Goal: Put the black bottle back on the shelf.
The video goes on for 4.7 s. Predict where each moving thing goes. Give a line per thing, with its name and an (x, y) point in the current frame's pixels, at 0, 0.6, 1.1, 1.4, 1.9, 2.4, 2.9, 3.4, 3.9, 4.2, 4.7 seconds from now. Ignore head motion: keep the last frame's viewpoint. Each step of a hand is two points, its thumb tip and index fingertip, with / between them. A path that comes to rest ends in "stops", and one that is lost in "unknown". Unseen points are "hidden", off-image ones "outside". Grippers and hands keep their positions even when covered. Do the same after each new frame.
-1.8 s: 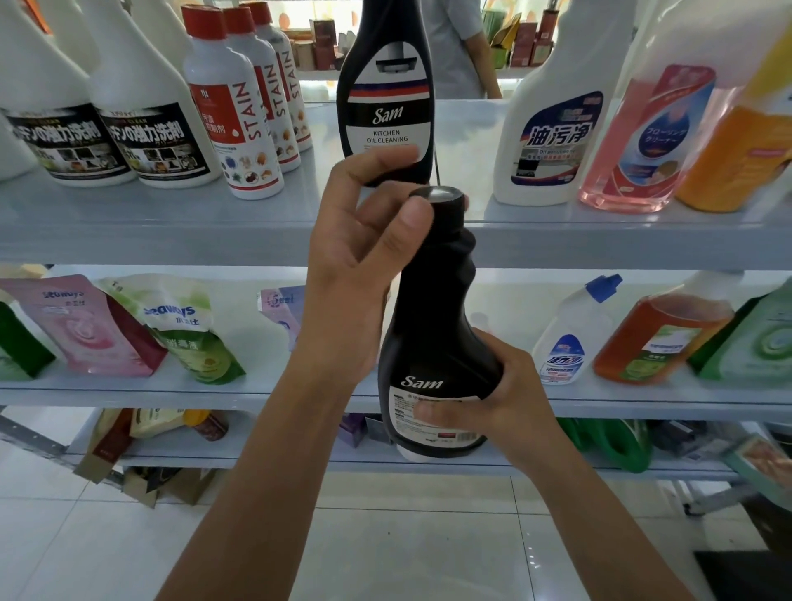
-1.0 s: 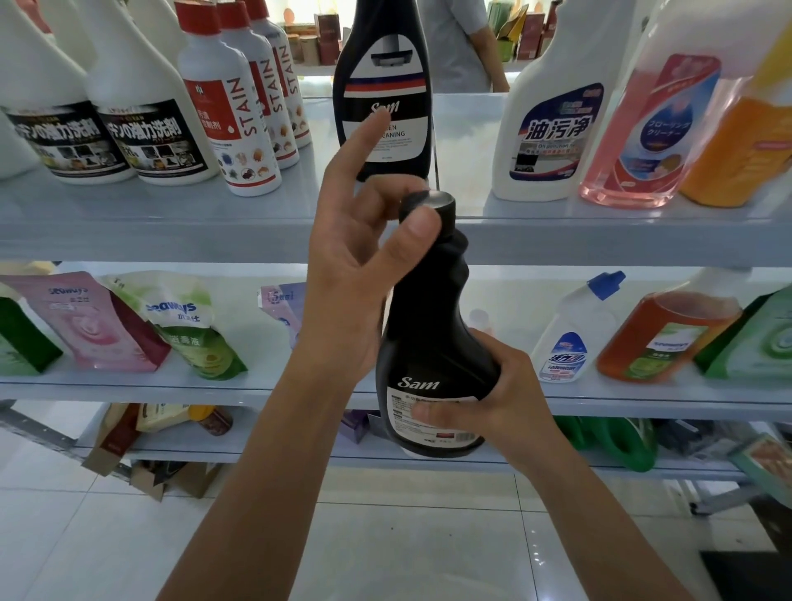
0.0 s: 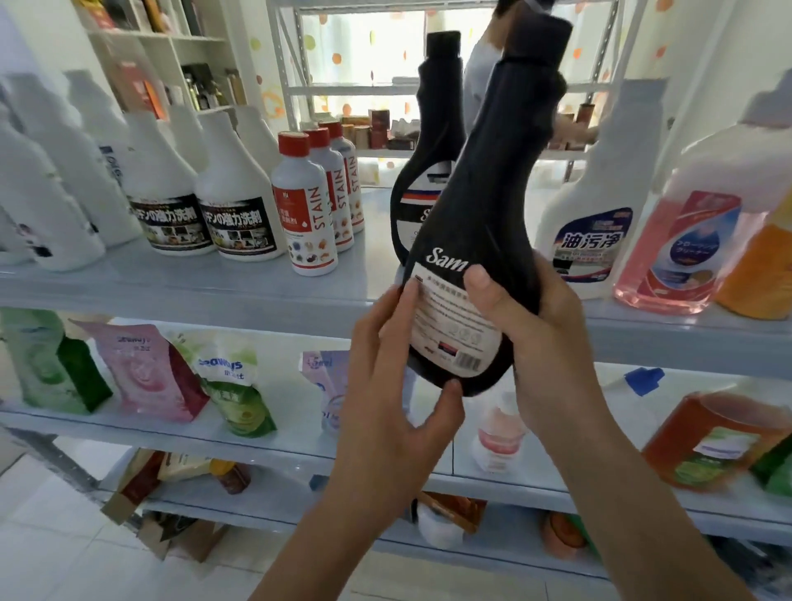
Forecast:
black Sam cleaner bottle: (480, 235) (371, 198) (372, 195) (379, 190) (417, 183) (418, 195) stops
black Sam cleaner bottle: (427, 174) (427, 174) (449, 183) (472, 194) (480, 318) (431, 441) (453, 422) (459, 423) (449, 439) (436, 435) (447, 454)
black bottle cap: (443, 45) (443, 45) (450, 50) (487, 45) (493, 171) (412, 308) (424, 307) (421, 308) (429, 332) (431, 352) (424, 349)
left hand: (457, 373)/(413, 282) (394, 272)/(364, 225) (374, 261)/(346, 218) (373, 255)/(347, 209) (403, 249)/(385, 212) (484, 327)/(464, 344) (466, 301)/(457, 315) (477, 319)/(456, 332) (476, 333)/(460, 352) (487, 357)/(464, 371) (486, 352)/(460, 370)
right hand: (477, 282)/(477, 248) (437, 217)/(464, 175) (416, 238)/(457, 207) (443, 252)/(481, 218) (453, 399)/(478, 344) (445, 522)/(433, 460) (436, 483)/(458, 429) (466, 501)/(447, 402) (435, 481)/(436, 436) (412, 521)/(421, 403) (423, 510)/(424, 431)

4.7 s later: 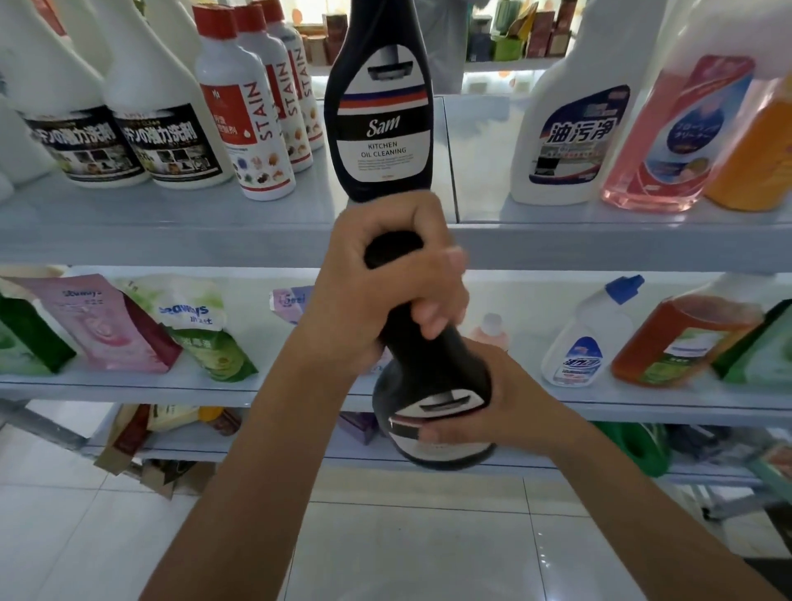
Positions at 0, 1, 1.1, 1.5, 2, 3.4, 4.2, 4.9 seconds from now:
black Sam cleaner bottle: (429, 372) (428, 354) (432, 347) (442, 345) (441, 351) (459, 339) (463, 353) (461, 351)
black bottle cap: (394, 250) (412, 245) (425, 247) (427, 246) (451, 251) (423, 174) (499, 256) (508, 253)
left hand: (468, 255)/(438, 277) (462, 224)/(450, 253) (479, 231)/(469, 239) (465, 245)/(451, 223) (477, 272)/(460, 232) (461, 184)/(437, 126) (508, 277)/(520, 221) (498, 240)/(534, 230)
right hand: (408, 430)/(405, 354) (380, 376)/(409, 324) (390, 368)/(426, 326) (399, 360)/(427, 325) (404, 370)/(438, 333) (417, 358)/(453, 325) (420, 388)/(464, 354) (424, 396)/(465, 353)

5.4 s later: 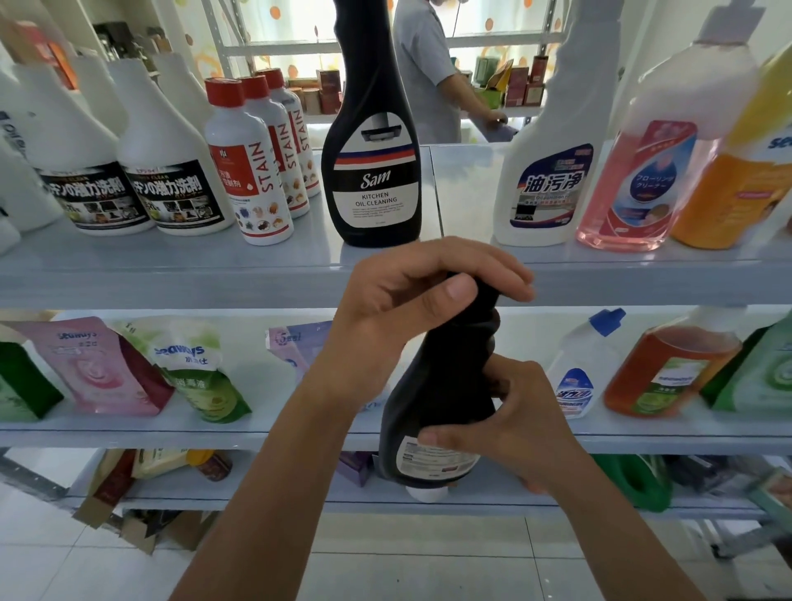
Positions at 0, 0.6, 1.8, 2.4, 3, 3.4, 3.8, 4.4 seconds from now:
black Sam cleaner bottle: (442, 392) (451, 374) (454, 390) (438, 403) (469, 259) (377, 151) (451, 155) (382, 146)
black bottle cap: (474, 292) (482, 260) (479, 272) (455, 273) (541, 99) outside outside outside
left hand: (480, 274)/(516, 271) (499, 273)/(512, 250) (494, 263)/(506, 229) (486, 276)/(515, 219) (415, 280)/(417, 247) (376, 262)/(346, 232) (392, 266)/(380, 211) (401, 240)/(345, 165)
right hand: (417, 431)/(441, 377) (423, 416)/(448, 360) (425, 431)/(440, 366) (419, 439)/(417, 373) (451, 318)/(466, 252) (353, 193)/(405, 105) (412, 199)/(408, 156) (369, 185)/(415, 127)

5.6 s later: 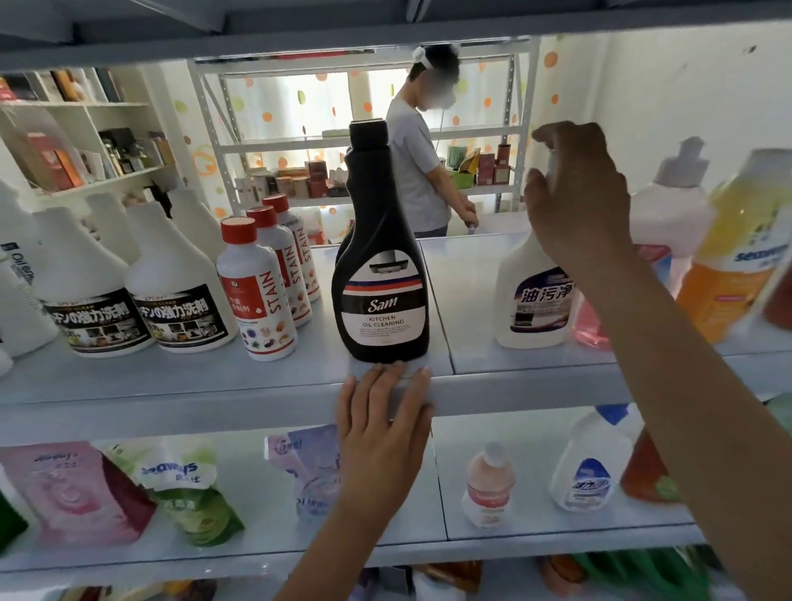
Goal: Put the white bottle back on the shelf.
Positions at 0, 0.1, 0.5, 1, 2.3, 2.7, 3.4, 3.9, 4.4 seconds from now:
white cleaner bottle with blue label: (542, 263) (542, 263) (554, 307) (520, 530) (542, 530) (537, 544) (588, 464) (630, 484) (575, 367)
left hand: (424, 402)/(417, 368) (425, 401)/(417, 367) (449, 408)/(419, 369) (480, 524)/(492, 532) outside/(550, 510) outside/(547, 565) (618, 597)/(522, 440) (581, 532)/(581, 503) (567, 459)/(532, 390)
right hand: (533, 166)/(544, 126) (520, 166)/(552, 113) (541, 176)/(553, 195) (576, 403)/(592, 427) (551, 384)/(576, 423) (540, 388)/(565, 425) (574, 391)/(598, 372) (622, 439)/(582, 389) (560, 376)/(583, 323)

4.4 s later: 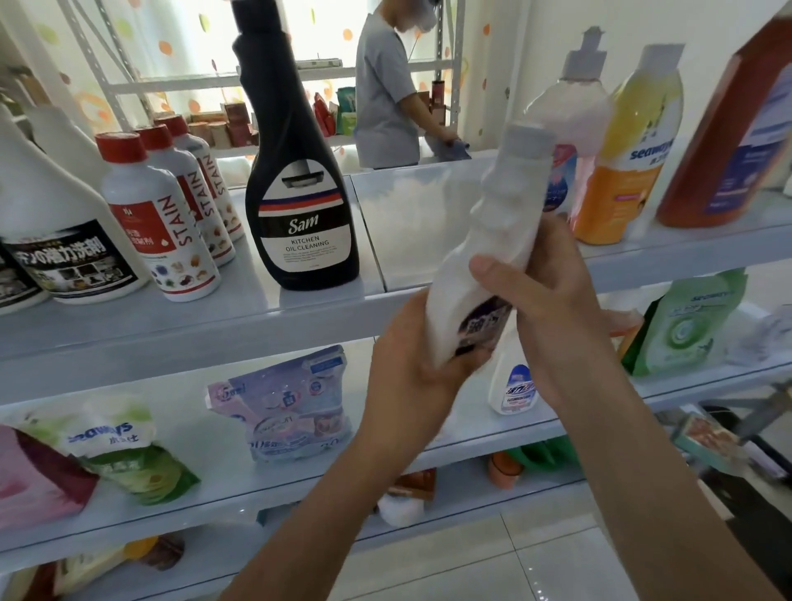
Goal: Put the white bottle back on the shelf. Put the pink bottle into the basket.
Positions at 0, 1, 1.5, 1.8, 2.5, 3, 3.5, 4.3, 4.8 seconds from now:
white cleaner bottle with blue label: (489, 260) (459, 179) stops
clear bottle of pink cleaner: (563, 155) (563, 155) (558, 169) (574, 183) (526, 366) (503, 405) (487, 405) (466, 387) (466, 385)
white push-pull bottle cap: (585, 57) (585, 57) (601, 69) (641, 94) (583, 290) (539, 305) (519, 300) (494, 286) (494, 284)
left hand: (487, 348)/(454, 291) (457, 236)/(430, 188) (455, 219)/(411, 148) (543, 257)/(494, 179) (554, 430)/(518, 347) (536, 464)/(484, 374) (514, 460)/(467, 381) (488, 446)/(445, 373) (488, 441)/(444, 365)
right hand: (470, 261)/(495, 218) (548, 88)/outside (559, 92)/(600, 19) (589, 124)/(649, 44) (581, 306)/(584, 266) (554, 303)/(518, 255) (529, 304)/(507, 246) (497, 294)/(477, 251) (498, 284)/(467, 256)

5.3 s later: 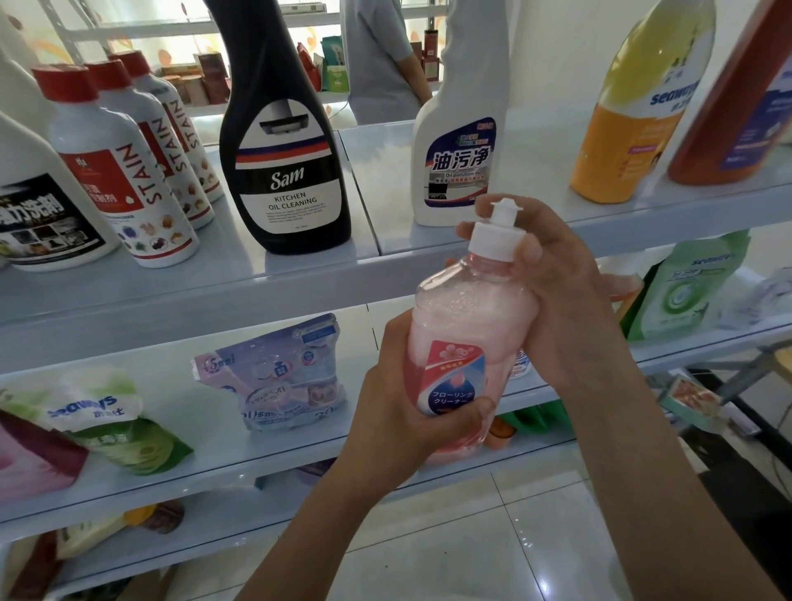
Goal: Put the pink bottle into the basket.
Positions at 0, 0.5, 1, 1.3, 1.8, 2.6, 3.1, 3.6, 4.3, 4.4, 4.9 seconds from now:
clear bottle of pink cleaner: (467, 347) (465, 347) (471, 355) (477, 353) (472, 363) outside outside outside outside outside outside
white push-pull bottle cap: (497, 234) (515, 211) (516, 254) (518, 250) (506, 265) outside outside outside outside outside outside
left hand: (485, 404)/(444, 328) (490, 408)/(441, 329) (505, 417)/(449, 312) (506, 422)/(447, 325) (489, 432)/(448, 345) outside/(722, 355) outside outside outside outside outside
right hand: (513, 238)/(477, 207) (534, 218)/(494, 191) (534, 248)/(487, 222) (540, 283)/(522, 236) (570, 206)/(478, 190) outside outside outside outside outside outside

